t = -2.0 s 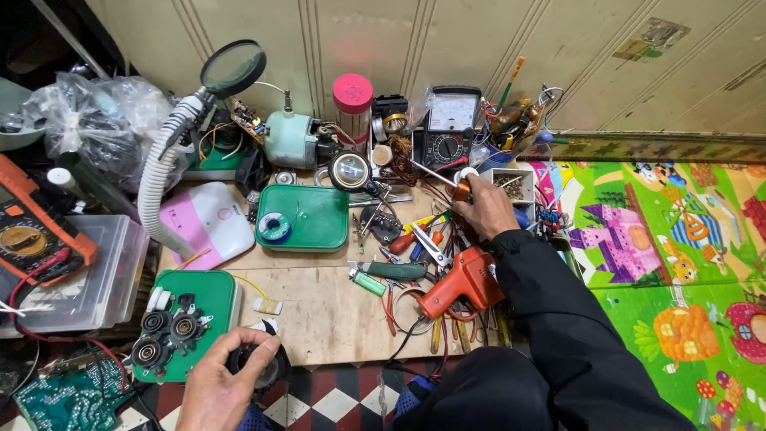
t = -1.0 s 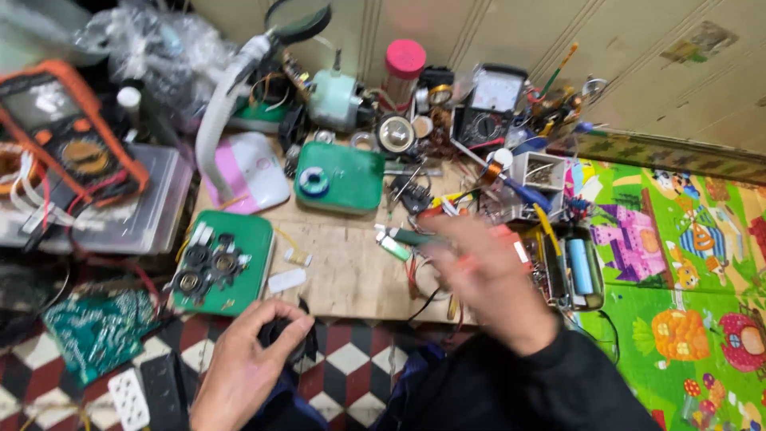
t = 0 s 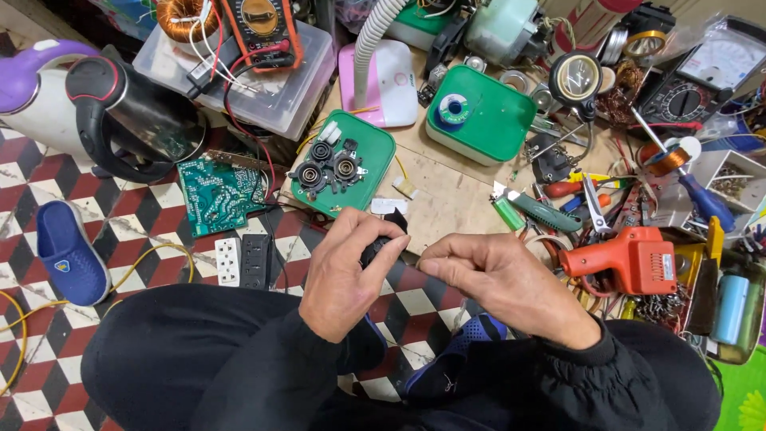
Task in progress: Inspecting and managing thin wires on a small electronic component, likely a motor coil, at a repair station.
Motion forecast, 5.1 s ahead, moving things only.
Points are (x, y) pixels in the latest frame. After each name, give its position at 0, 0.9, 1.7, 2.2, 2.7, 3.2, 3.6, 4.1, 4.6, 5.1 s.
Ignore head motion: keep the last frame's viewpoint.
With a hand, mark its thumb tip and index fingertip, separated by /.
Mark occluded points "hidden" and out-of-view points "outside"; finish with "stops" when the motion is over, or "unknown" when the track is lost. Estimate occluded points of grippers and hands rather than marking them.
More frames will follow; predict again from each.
black motor stator with copper coil: (383, 243) (417, 273) (421, 258) (425, 254) (387, 230) (381, 218) (405, 243) (420, 266) (389, 233) (415, 260)
left hand: (406, 239)/(406, 235) (421, 290)/(425, 239) (435, 265)/(408, 217) (426, 240)/(424, 235) (363, 186)/(383, 214) (357, 192)/(375, 205) (409, 215)/(396, 238) (410, 224)/(413, 260) (375, 201)/(382, 228) (407, 220)/(405, 248)
right hand: (430, 265)/(417, 275) (445, 235)/(438, 230) (452, 214)/(438, 224) (456, 214)/(443, 223) (427, 247)/(417, 256) (418, 262)/(410, 266) (431, 240)/(427, 250) (448, 228)/(446, 238) (421, 277)/(425, 293) (436, 246)/(433, 257)

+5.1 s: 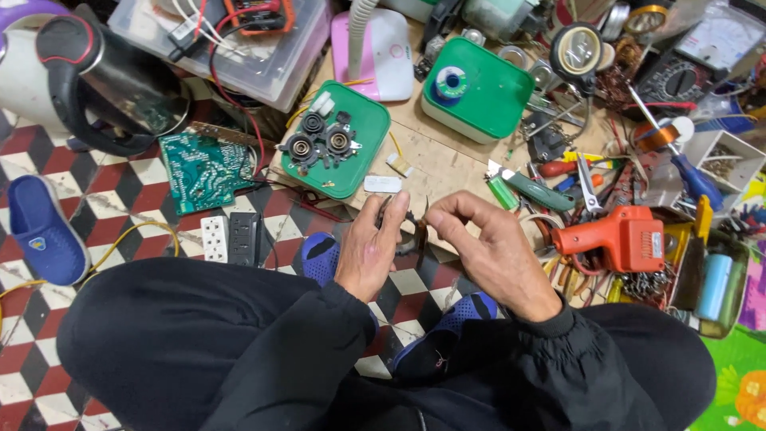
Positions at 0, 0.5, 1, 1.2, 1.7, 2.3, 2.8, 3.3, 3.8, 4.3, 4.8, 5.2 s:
black motor stator with copper coil: (408, 233) (423, 247) (403, 222) (392, 211) (383, 208) (420, 244) (431, 253) (406, 229) (388, 218) (396, 219) (428, 254) (412, 235)
left hand: (402, 192)/(398, 222) (423, 212)/(419, 238) (386, 184)/(398, 206) (371, 176)/(384, 201) (362, 171)/(377, 196) (425, 214)/(411, 227) (431, 227)/(427, 236) (388, 188)/(400, 215) (375, 181)/(387, 205) (395, 189)/(387, 203) (434, 220)/(423, 238) (403, 195)/(414, 214)
right hand: (432, 216)/(428, 228) (450, 202)/(447, 214) (434, 240)/(436, 259) (428, 245)/(432, 265) (423, 257)/(425, 274) (449, 212)/(444, 219) (458, 210)/(455, 223) (444, 231)/(444, 247) (432, 242)/(432, 259) (434, 244)/(432, 258) (460, 199)/(455, 210) (443, 229)/(442, 242)

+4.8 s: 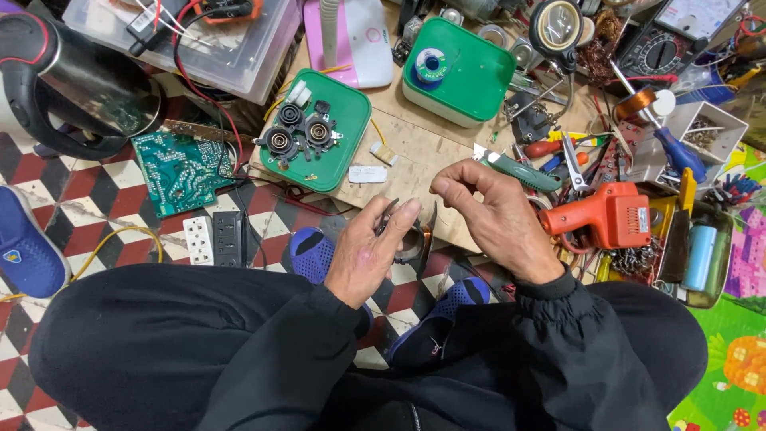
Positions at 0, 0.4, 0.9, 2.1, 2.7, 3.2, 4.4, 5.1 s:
black motor stator with copper coil: (409, 239) (393, 222) (366, 204) (407, 234) (374, 207) (364, 201) (362, 199) (357, 204)
left hand: (413, 205)/(404, 225) (380, 181)/(394, 200) (352, 171)/(365, 189) (416, 208)/(402, 223) (366, 177)/(372, 194) (360, 171)/(355, 184) (355, 170)/(350, 184) (347, 171)/(350, 190)
right hand: (438, 182)/(434, 194) (423, 213)/(423, 228) (410, 227)/(410, 241) (433, 189)/(432, 198) (414, 228)/(412, 242) (411, 234)/(408, 247) (417, 227)/(413, 241) (412, 235)/(416, 252)

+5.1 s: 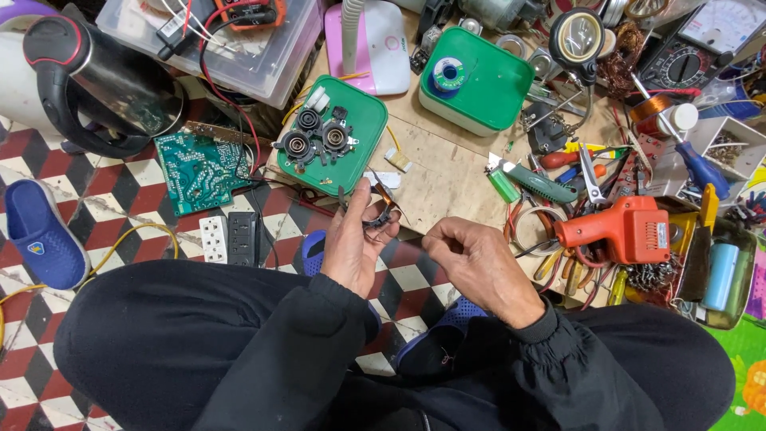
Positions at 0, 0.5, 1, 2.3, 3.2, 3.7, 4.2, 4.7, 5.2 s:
black motor stator with copper coil: (375, 210) (382, 205) (418, 219) (450, 270) (426, 255) (393, 210) (396, 214) (405, 221) (424, 246)
left hand: (366, 177)/(368, 196) (389, 188)/(377, 191) (444, 232)/(414, 208) (455, 293)/(456, 260) (447, 282)/(421, 244) (382, 198)/(382, 198) (397, 198)/(390, 197) (428, 215)/(406, 210) (455, 253)/(429, 241)
right hand: (428, 243)/(432, 260) (441, 225)/(433, 235) (465, 224)/(458, 238) (485, 225)/(482, 225) (465, 242)/(461, 248) (453, 234)/(449, 249) (454, 229)/(446, 238) (453, 224)/(445, 236) (465, 213)/(471, 220)

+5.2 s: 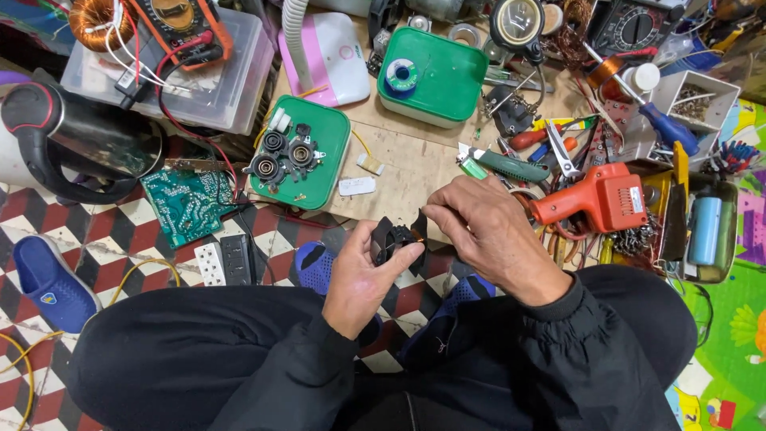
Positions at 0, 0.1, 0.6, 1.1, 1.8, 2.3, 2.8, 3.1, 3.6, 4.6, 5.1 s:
black motor stator with copper coil: (397, 243) (398, 244) (409, 257) (387, 241) (364, 224) (361, 223) (364, 223) (368, 224) (396, 246) (405, 258) (406, 248)
left hand: (427, 246)/(403, 237) (427, 248)/(404, 239) (434, 272)/(417, 247) (396, 242)/(389, 227) (357, 206)/(364, 214) (354, 203)/(361, 209) (358, 206)/(362, 213) (368, 208)/(366, 218) (403, 229)/(396, 239) (419, 253)/(411, 245) (425, 264)/(411, 241)
right hand: (424, 207)/(432, 212) (425, 209)/(432, 214) (430, 209)/(438, 216) (424, 225)/(427, 241) (420, 229)/(424, 245) (415, 243)/(421, 260) (423, 225)/(421, 238) (411, 231)/(407, 244) (418, 213)/(417, 224) (428, 207)/(430, 217) (427, 214)/(432, 230)

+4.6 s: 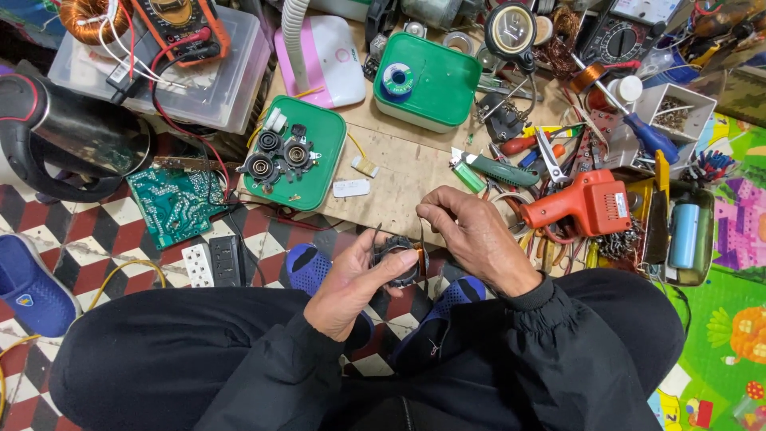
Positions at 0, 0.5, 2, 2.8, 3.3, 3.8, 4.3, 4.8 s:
black motor stator with copper coil: (399, 260) (400, 250) (365, 218) (396, 248) (380, 212) (356, 166) (352, 76) (358, 79)
left hand: (413, 255)/(404, 247) (419, 266)/(405, 243) (361, 203)/(357, 209) (409, 245)/(408, 234) (394, 204)/(390, 203) (371, 152)/(360, 155) (355, 25)/(364, 62) (353, 49)/(374, 65)
right hand: (422, 209)/(424, 219) (421, 216)/(425, 233) (418, 224)/(415, 235) (444, 171)/(440, 186) (442, 125)/(434, 144) (424, 115)/(423, 135) (413, 132)/(412, 148) (429, 142)/(420, 153)

